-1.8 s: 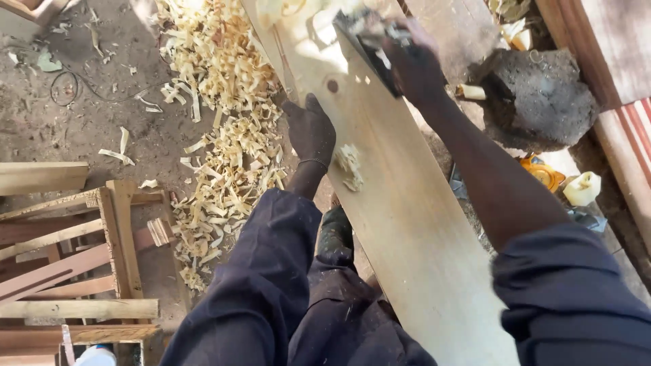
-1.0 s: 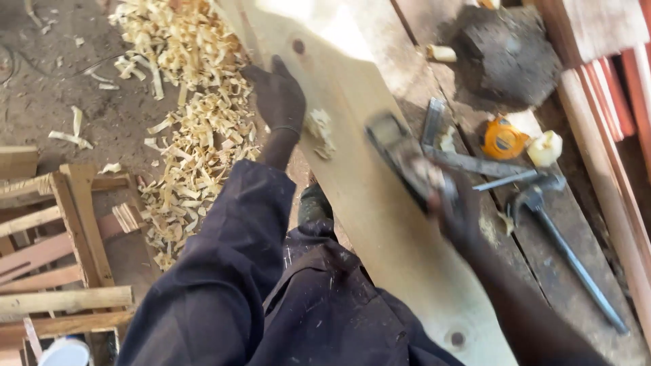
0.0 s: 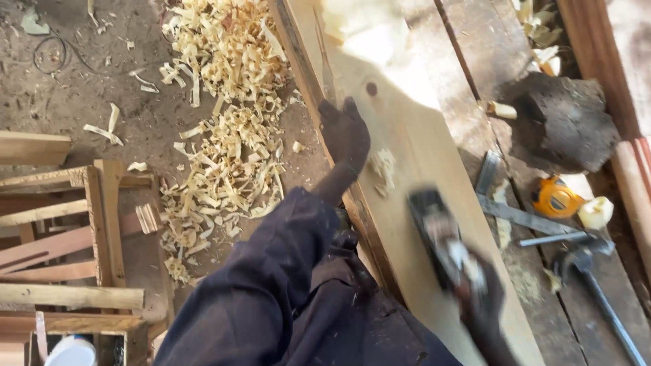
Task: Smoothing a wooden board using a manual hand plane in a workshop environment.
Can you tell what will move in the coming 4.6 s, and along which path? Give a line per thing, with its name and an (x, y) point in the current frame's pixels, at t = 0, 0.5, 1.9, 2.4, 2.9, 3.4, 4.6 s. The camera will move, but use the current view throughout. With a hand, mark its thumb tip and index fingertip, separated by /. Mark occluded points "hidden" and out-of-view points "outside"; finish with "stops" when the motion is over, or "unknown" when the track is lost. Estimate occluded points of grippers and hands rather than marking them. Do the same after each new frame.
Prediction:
metal hand plane: (445, 247) hidden (377, 129) outside (406, 197) outside (419, 164)
left hand: (346, 98)/(329, 102) (347, 104)/(325, 104) (388, 121)/(396, 119) outside (427, 195)/(437, 184) outside (433, 160)/(446, 153)

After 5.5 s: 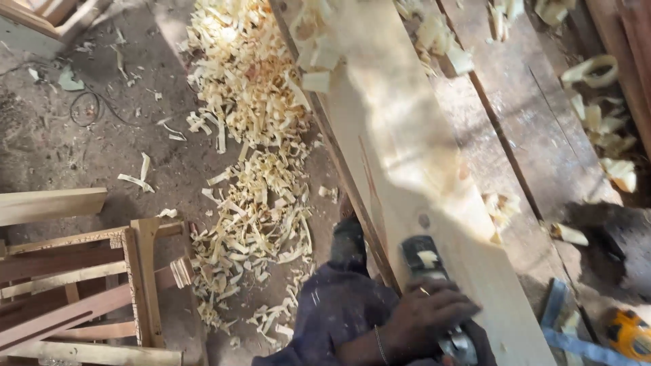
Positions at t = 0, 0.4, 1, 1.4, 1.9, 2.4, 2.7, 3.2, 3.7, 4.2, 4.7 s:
metal hand plane: (437, 300) (369, 26) outside outside outside outside outside outside outside outside outside
left hand: (463, 314)/(474, 300) (387, 25)/(390, 3) (467, 356)/(481, 307) (471, 288)/(435, 248) (464, 285)/(435, 248) (473, 289)/(442, 256) outside outside outside outside outside
right hand: (417, 284)/(439, 253) (366, 26)/(374, 19) outside outside outside outside outside outside outside outside outside

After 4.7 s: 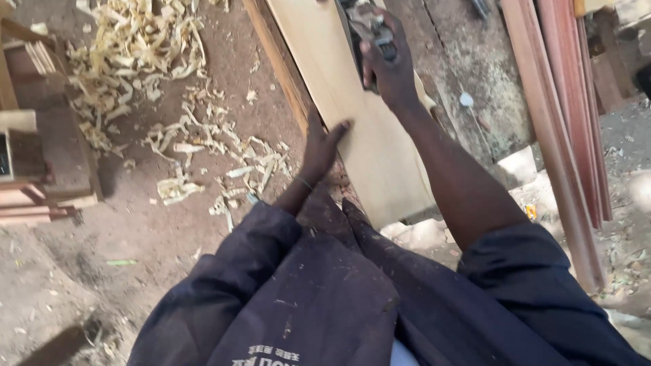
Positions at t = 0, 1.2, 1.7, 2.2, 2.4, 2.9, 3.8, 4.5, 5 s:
metal hand plane: (368, 36) (443, 225) outside (444, 182) (384, 2) (432, 119) (443, 144) outside (386, 56)
left hand: (347, 120)/(326, 98) (470, 243)/(475, 220) outside (464, 181)/(467, 171) outside/(395, 0) (447, 110)/(442, 117) (465, 127)/(459, 127) outside (400, 47)/(393, 52)
right hand: (366, 45)/(374, 13) (449, 252)/(463, 221) outside (451, 207)/(450, 189) (396, 14)/outside (441, 149)/(441, 123) (436, 163)/(442, 140) outside (377, 43)/(383, 35)

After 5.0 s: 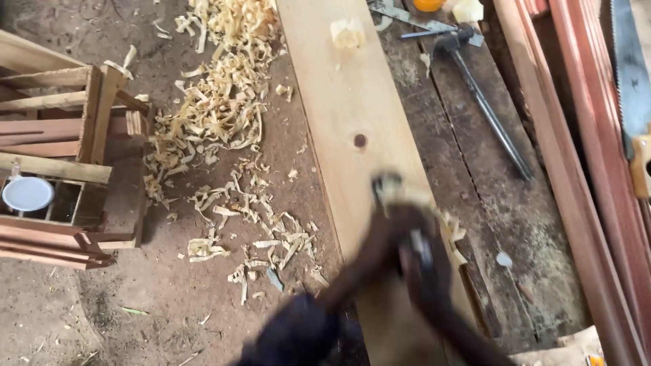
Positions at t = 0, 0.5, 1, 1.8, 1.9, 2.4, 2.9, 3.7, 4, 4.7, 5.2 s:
metal hand plane: (405, 226) (405, 234) (370, 170) (414, 261) (394, 162) (424, 247) (451, 283) outside outside outside outside
left hand: (421, 220)/(413, 220) (417, 232)/(423, 229) (383, 168)/(388, 170) (436, 260)/(430, 249) (414, 162)/(417, 151) (438, 243)/(449, 235) (458, 283)/(464, 284) (507, 365)/outside outside (457, 358)/(464, 353) (459, 360)/(473, 354)
right hand: (396, 218)/(405, 204) (411, 252)/(422, 230) (377, 196)/(382, 198) (422, 295)/(435, 262) (396, 177)/(411, 154) (437, 282)/(442, 253) (461, 327)/(477, 297) outside/(491, 350) outside outside outside

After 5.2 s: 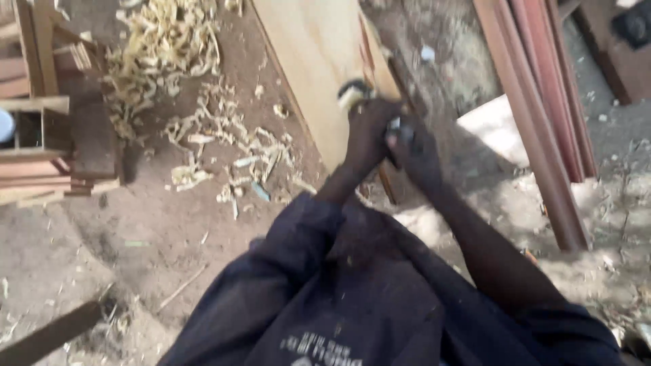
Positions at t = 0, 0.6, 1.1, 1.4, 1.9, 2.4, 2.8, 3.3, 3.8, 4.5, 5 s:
metal hand plane: (378, 122) (370, 74) (372, 166) (353, 60) (362, 109) (374, 145) outside outside (306, 3) outside outside
left hand: (396, 126)/(403, 112) (374, 78)/(376, 66) (386, 168)/(390, 164) (363, 57)/(369, 48) (373, 93)/(377, 89) (385, 132)/(388, 125) outside (267, 122)/(260, 119) (296, 179)/(286, 157) (158, 90)/(143, 119) (235, 129)/(234, 135)
right hand: (388, 137)/(393, 122) (376, 91)/(390, 79) (379, 195)/(387, 173) (355, 70)/(358, 68) (366, 119)/(380, 103) (375, 163)/(385, 142) outside outside outside outside outside

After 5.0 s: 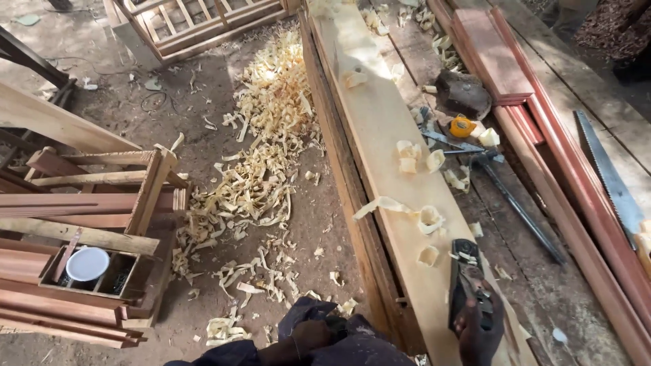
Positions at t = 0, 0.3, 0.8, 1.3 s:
metal hand plane: (468, 285) (471, 281) (479, 300) (385, 91)
left hand: (328, 334)/(323, 339) (349, 320)/(346, 314) (320, 311)/(323, 311) (325, 302)/(312, 299)
right hand: (472, 295)/(481, 281) (471, 296)/(481, 280) (489, 325)/(492, 305) (392, 80)/(394, 79)

